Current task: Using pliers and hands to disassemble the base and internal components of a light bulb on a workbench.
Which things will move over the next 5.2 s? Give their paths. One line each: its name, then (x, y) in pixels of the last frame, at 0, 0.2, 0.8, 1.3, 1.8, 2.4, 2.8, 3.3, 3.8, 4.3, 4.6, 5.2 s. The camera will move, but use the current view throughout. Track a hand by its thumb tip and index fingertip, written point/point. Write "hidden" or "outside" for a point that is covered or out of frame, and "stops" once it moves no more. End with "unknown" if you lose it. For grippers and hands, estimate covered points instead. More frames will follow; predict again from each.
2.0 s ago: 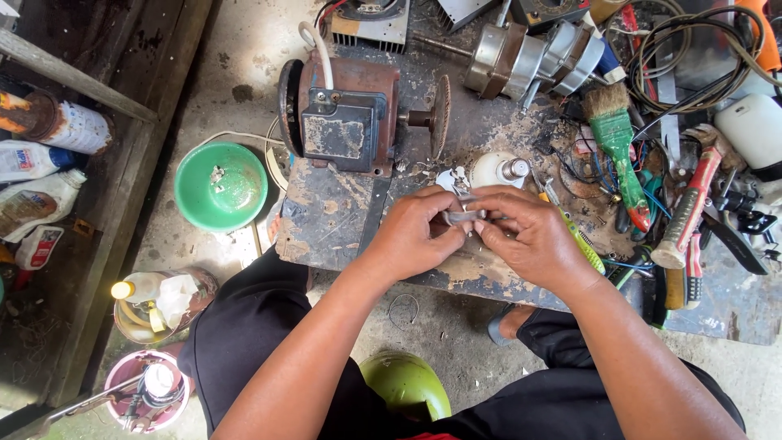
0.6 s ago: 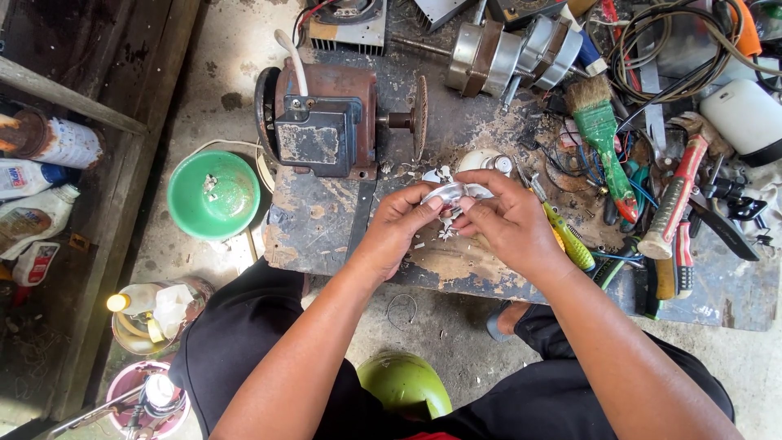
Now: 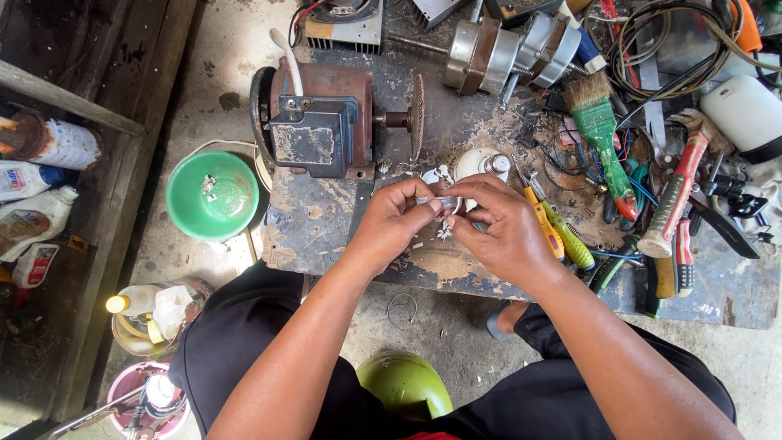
silver and white bulb housing cup: (450, 204) (455, 204) (451, 204) (444, 210) (448, 208) (437, 198) (418, 192) (437, 195) (433, 184) (434, 184) (437, 191) (437, 194)
pliers with blue and tan handles: hidden hidden hidden hidden hidden hidden (478, 217) (487, 220) (491, 221) (482, 233) stops
left hand: (441, 205)/(437, 211) (446, 201)/(441, 215) (442, 195)/(440, 213) (452, 205)/(441, 219) (453, 203)/(442, 221) (454, 210)/(441, 167) (434, 203)/(417, 160) (451, 220)/(440, 166) (433, 203)/(419, 192) (440, 197)/(426, 188) (439, 202)/(431, 191) (440, 204)/(435, 204)
right hand: (454, 217)/(446, 192) (462, 215)/(447, 193) (461, 214)/(443, 195) (455, 208)/(449, 202) (474, 208)/(456, 206) (447, 223)/(441, 208) (505, 208)/(498, 197) (503, 239)/(505, 236) (489, 239)/(498, 254) (481, 246)/(481, 254) (478, 245)/(480, 257) (476, 248)/(481, 262)

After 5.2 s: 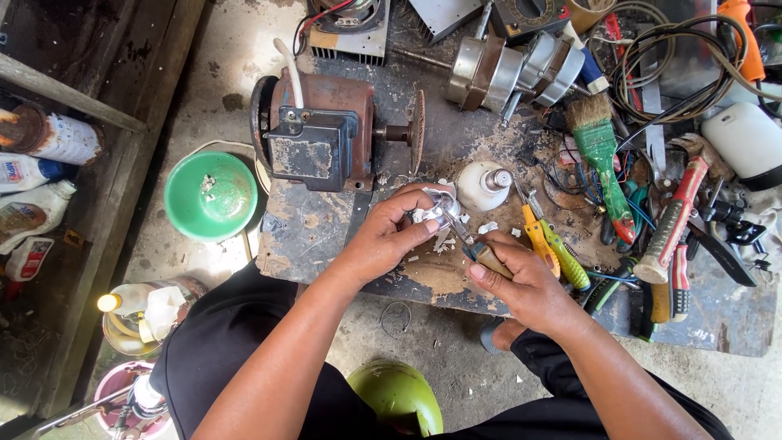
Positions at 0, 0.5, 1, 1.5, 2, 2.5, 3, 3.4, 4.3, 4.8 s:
silver and white bulb housing cup: (439, 210) (436, 208) (412, 201) (413, 235) (408, 241) (414, 248) stops
pliers with blue and tan handles: (477, 249) (475, 249) (477, 260) (470, 255) (468, 264) (465, 269) stops
left hand: (441, 220)/(436, 220) (434, 210)/(434, 200) (384, 182)/(420, 183) (414, 199)/(443, 219) (414, 202)/(441, 232) (425, 212)/(448, 244) (428, 207)/(443, 245) stops
right hand: (475, 265)/(479, 279) (464, 272)/(466, 282) (480, 275)/(480, 279) (472, 279)/(477, 279) (471, 280)/(472, 287) (466, 284)/(473, 297) (465, 285)/(466, 295) (464, 284)/(475, 296) (460, 285)/(484, 292) (463, 286)/(484, 295)

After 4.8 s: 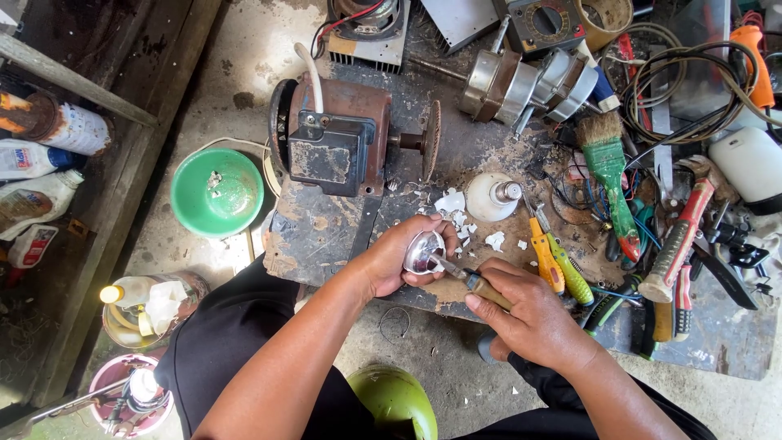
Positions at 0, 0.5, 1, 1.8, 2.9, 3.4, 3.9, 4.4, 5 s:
silver and white bulb housing cup: (424, 252) (447, 227) (450, 226) (442, 223) (443, 224) (442, 225) (444, 228) (450, 220) (430, 237)
pliers with blue and tan handles: (473, 281) (488, 264) (488, 262) (484, 259) (487, 264) (486, 264) (485, 265) (505, 260) (503, 256)
left hand: (443, 218)/(450, 252) (440, 216)/(445, 226) (442, 220)/(440, 230) (439, 215)/(436, 231) (441, 216)/(436, 233) (440, 217)/(434, 232) (441, 216)/(438, 232) (424, 210)/(429, 223) (415, 228)/(420, 235)
right hand: (469, 296)/(489, 306) (482, 280)/(506, 293) (484, 277)/(509, 292) (479, 276)/(496, 284) (483, 277)/(494, 278) (482, 278)/(497, 277) (483, 279)/(496, 277) (505, 283)/(514, 275) (500, 281)/(513, 269)

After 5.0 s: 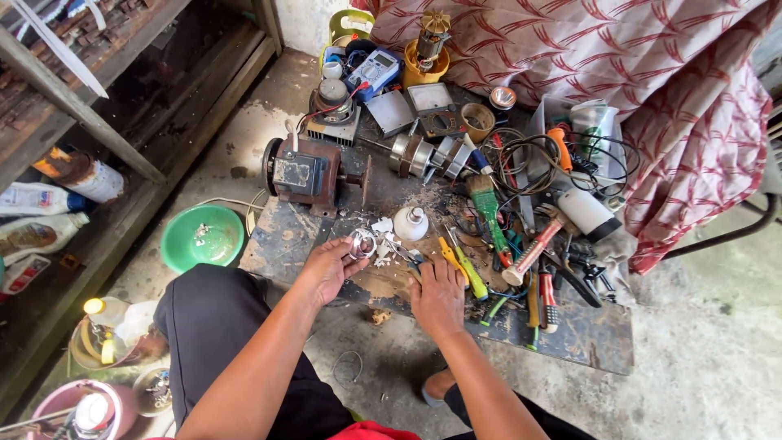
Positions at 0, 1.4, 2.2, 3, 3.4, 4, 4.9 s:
silver and white bulb housing cup: (360, 243) (374, 261) (362, 227) (366, 231) (372, 237) (368, 225) (370, 230)
pliers with blue and tan handles: (413, 262) hidden (408, 251) (408, 246) (423, 255) (406, 244) (403, 244)
left hand: (350, 236)/(353, 241) (366, 275)/(357, 272) (365, 240)/(356, 235) (365, 234)/(365, 237) (360, 234)/(359, 238) (362, 225)/(362, 228) (381, 235)/(370, 235)
right hand: (410, 279)/(420, 273) (383, 270)/(378, 253) (404, 257)/(409, 241) (407, 249)/(407, 238) (423, 232)/(417, 239) (412, 250)/(409, 229) (396, 246)/(395, 251)

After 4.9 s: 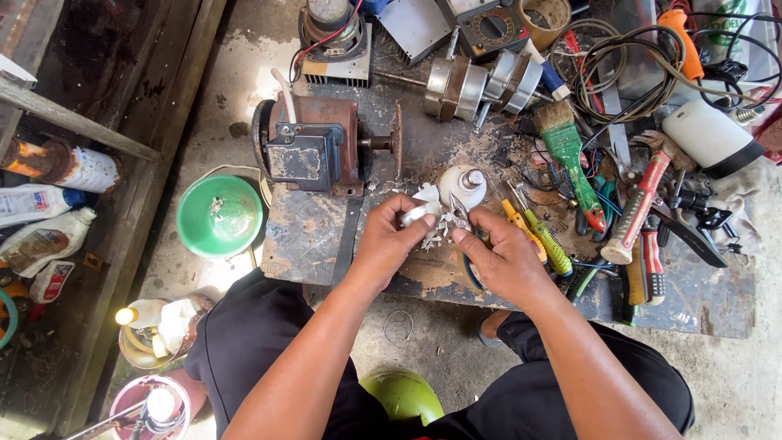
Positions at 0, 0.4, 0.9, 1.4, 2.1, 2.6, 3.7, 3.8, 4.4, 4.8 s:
silver and white bulb housing cup: (418, 216) (421, 227) (406, 216) (404, 213) (406, 214) (403, 219) (407, 226) (407, 227) (408, 230) (406, 223)
pliers with blue and tan handles: (464, 229) (459, 241) (448, 244) (454, 232) (459, 221) (452, 225) (453, 238) (456, 238) (457, 237) (467, 232)
left hand: (434, 222)/(419, 223) (450, 235)/(443, 215) (430, 215)/(435, 213) (398, 196)/(421, 188) (391, 183)/(417, 189) (396, 186)/(416, 203) (397, 196)/(414, 214) (396, 196)/(413, 215) (401, 200)/(413, 220) (399, 196)/(421, 205)
right hand: (455, 233)/(455, 239) (451, 249)/(450, 232) (443, 274)/(460, 274) (458, 245)/(466, 248) (465, 236)/(474, 229) (460, 242)/(472, 235) (445, 258)/(463, 258) (446, 258)/(465, 254) (450, 256)/(467, 253) (458, 250)/(473, 256)

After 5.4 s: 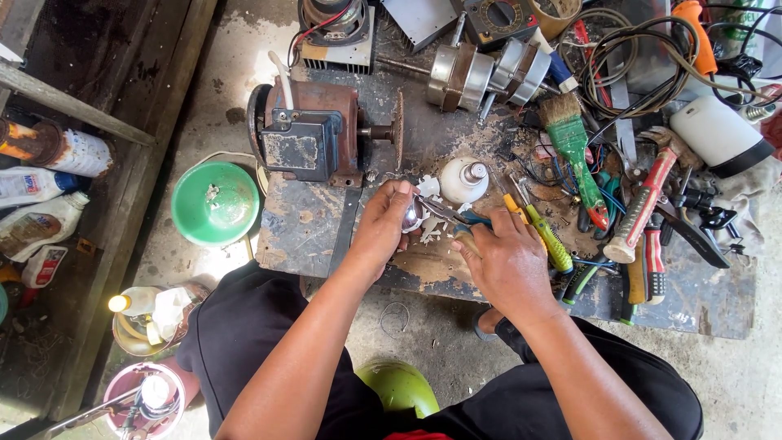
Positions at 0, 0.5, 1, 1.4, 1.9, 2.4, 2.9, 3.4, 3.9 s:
silver and white bulb housing cup: (411, 214) (407, 213) (415, 208) (412, 203) (414, 206) (413, 203) (416, 194) (395, 193) (409, 202)
pliers with blue and tan handles: (462, 222) (459, 231) (469, 224) (464, 236) (460, 238) (461, 236) (463, 234) (456, 220) (453, 237)
left hand: (403, 186)/(416, 198) (396, 187)/(419, 197) (402, 193)/(422, 180) (406, 200)/(426, 174) (407, 201)/(428, 178) (413, 207)/(426, 181) (419, 206)/(418, 198) (406, 208)/(406, 203) (415, 215)/(416, 211)
right hand: (455, 244)/(474, 234) (448, 247)/(467, 253) (460, 241)/(474, 243) (456, 249)/(467, 258) (454, 249)/(467, 262) (453, 248)/(474, 261) (459, 243)/(476, 264) (463, 242)/(468, 234) (455, 261)/(465, 255)

